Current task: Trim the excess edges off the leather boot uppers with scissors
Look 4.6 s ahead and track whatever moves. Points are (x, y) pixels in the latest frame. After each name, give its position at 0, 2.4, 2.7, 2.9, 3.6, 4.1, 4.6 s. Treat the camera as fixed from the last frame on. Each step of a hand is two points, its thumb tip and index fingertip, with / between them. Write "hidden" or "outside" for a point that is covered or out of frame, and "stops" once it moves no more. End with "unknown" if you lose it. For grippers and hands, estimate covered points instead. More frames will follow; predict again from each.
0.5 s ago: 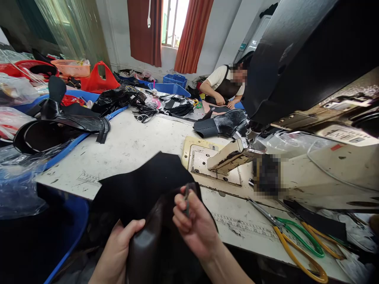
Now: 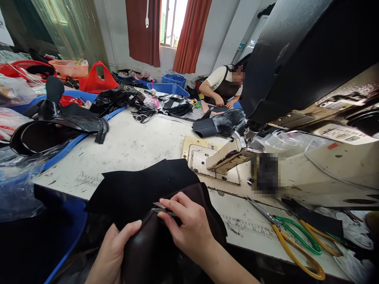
black leather boot upper: (152, 207) (148, 177) (156, 203) (179, 208) (167, 192) (165, 189) (168, 189)
small teal-handled thread snips: (162, 208) (154, 190) (215, 217) (236, 243) (189, 202) (188, 204) (190, 202)
right hand: (163, 212)/(158, 201) (144, 191)/(135, 194) (208, 209)/(180, 212) (227, 241)/(208, 236) (189, 208)/(188, 197) (190, 209)/(187, 203) (191, 207)/(188, 200)

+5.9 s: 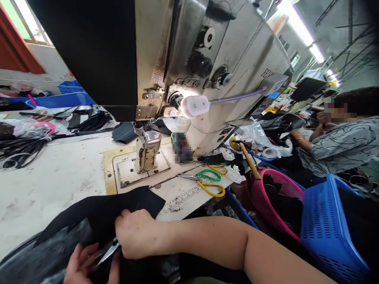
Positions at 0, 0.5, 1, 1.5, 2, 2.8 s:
black leather boot upper: (95, 233) (86, 240) (89, 238) (82, 241) (73, 245) (86, 237)
small teal-handled thread snips: (111, 249) (101, 259) (109, 244) (117, 227) (104, 246) (135, 255)
right hand: (118, 247)/(117, 228) (118, 256)/(120, 257) (117, 246)/(122, 237) (123, 232)/(126, 232) (119, 245)/(119, 240) (123, 250)/(130, 255)

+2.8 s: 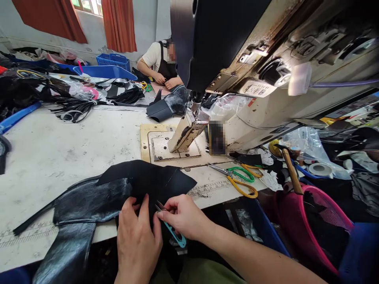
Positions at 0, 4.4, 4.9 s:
black leather boot upper: (129, 193) (142, 197) (143, 195)
small teal-handled thread snips: (169, 222) (176, 202) (168, 210)
left hand: (152, 211)/(147, 195) (157, 210)/(156, 209) (157, 212)/(153, 212)
right hand: (158, 215)/(164, 220) (176, 206)/(174, 197) (169, 214)/(172, 206)

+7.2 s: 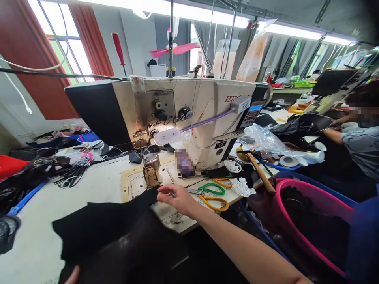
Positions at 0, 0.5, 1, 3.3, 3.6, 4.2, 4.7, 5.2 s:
black leather boot upper: (138, 237) (159, 236) (141, 242) (145, 250) (143, 254) (144, 243) (144, 253) (144, 254)
small teal-handled thread snips: (148, 220) (149, 231) (150, 242) (145, 252) (138, 258) (138, 246) (136, 234) (130, 236)
right hand: (160, 195)/(158, 190) (185, 171)/(176, 166) (152, 239)/(141, 239) (150, 254)/(139, 251) (141, 260)/(137, 251) (141, 252)/(138, 248) (136, 247)/(137, 246) (132, 243)/(133, 243)

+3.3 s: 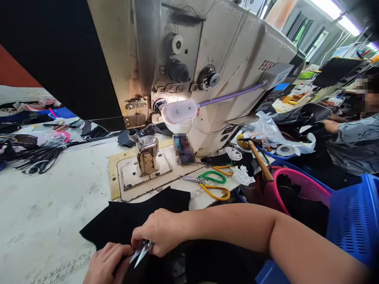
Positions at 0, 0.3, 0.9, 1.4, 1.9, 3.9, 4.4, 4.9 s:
black leather boot upper: (142, 248) (140, 250) (140, 240) (141, 250) (140, 251) (144, 230) (154, 238) (149, 234)
small teal-handled thread snips: (142, 251) (134, 258) (133, 244) (129, 229) (123, 232) (160, 271) (156, 267) (148, 273)
right hand: (148, 252)/(135, 249) (138, 259)/(132, 249) (137, 250)/(133, 245) (130, 244)/(131, 242) (126, 240)/(127, 240) (157, 259)/(139, 244) (155, 257)/(139, 248) (150, 264)/(139, 249)

